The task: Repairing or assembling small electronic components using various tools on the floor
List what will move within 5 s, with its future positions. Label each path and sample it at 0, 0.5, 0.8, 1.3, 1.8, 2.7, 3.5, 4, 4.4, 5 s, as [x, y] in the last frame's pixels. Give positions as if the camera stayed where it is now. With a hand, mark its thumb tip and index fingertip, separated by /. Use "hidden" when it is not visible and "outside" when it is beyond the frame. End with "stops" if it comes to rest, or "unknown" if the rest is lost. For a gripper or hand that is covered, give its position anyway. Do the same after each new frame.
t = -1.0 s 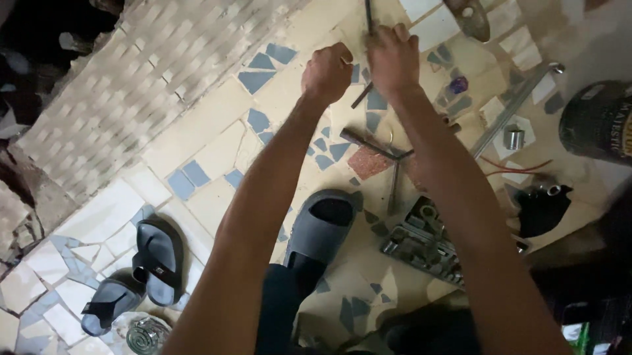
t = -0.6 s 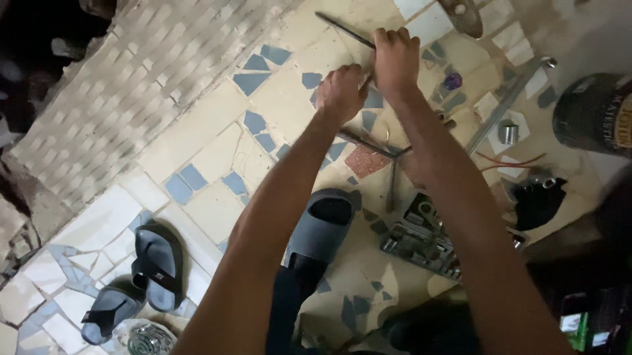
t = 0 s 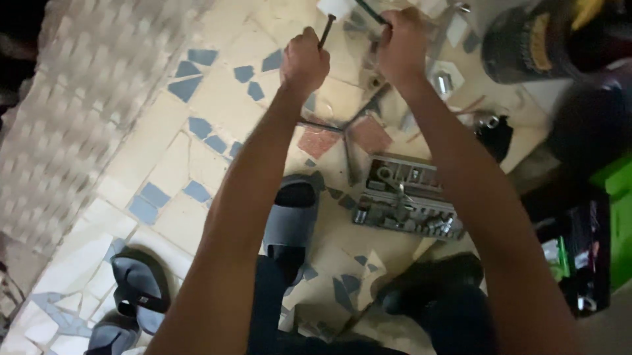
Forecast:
long dark metal rod: [373, 14] [519, 50] outside hidden hidden hidden hidden hidden hidden hidden
short dark metal punch with flat head: [325, 35] [483, 31] [613, 39] outside hidden hidden hidden hidden hidden hidden
left hand: [319, 50]/[314, 46] [467, 41]/[465, 39] [585, 53]/[586, 47] [613, 61]/[606, 52] [621, 67]/outside [546, 55]/[574, 23] [401, 32]/[405, 27] [333, 77]/[339, 67] [317, 107]/[326, 96] [310, 109]/[326, 85]
right hand: [387, 22]/[382, 15] [549, 73]/[547, 59] outside [621, 62]/[628, 52] outside [570, 52]/[588, 36] [450, 45]/[451, 46] [383, 54]/[371, 37] [379, 51]/[377, 47] [375, 44]/[369, 27]

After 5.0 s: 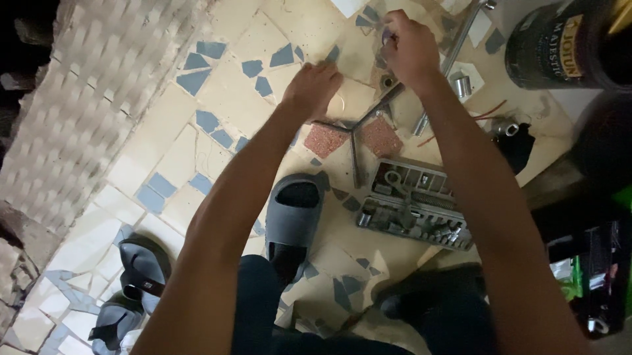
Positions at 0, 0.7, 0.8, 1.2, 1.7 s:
small purple component: [386, 37] [363, 71] [362, 70] [412, 48] [619, 51]
thin curved wire piece: hidden hidden hidden [402, 0] outside
left hand: [320, 104]/[337, 80] [320, 63]/[334, 47] [324, 39]/[335, 36] [376, 18]/[383, 12] [560, 15]/[572, 7]
right hand: [390, 38]/[385, 20] [362, 70]/[358, 61] [363, 67]/[360, 58] [414, 43]/[415, 42] [627, 47]/outside

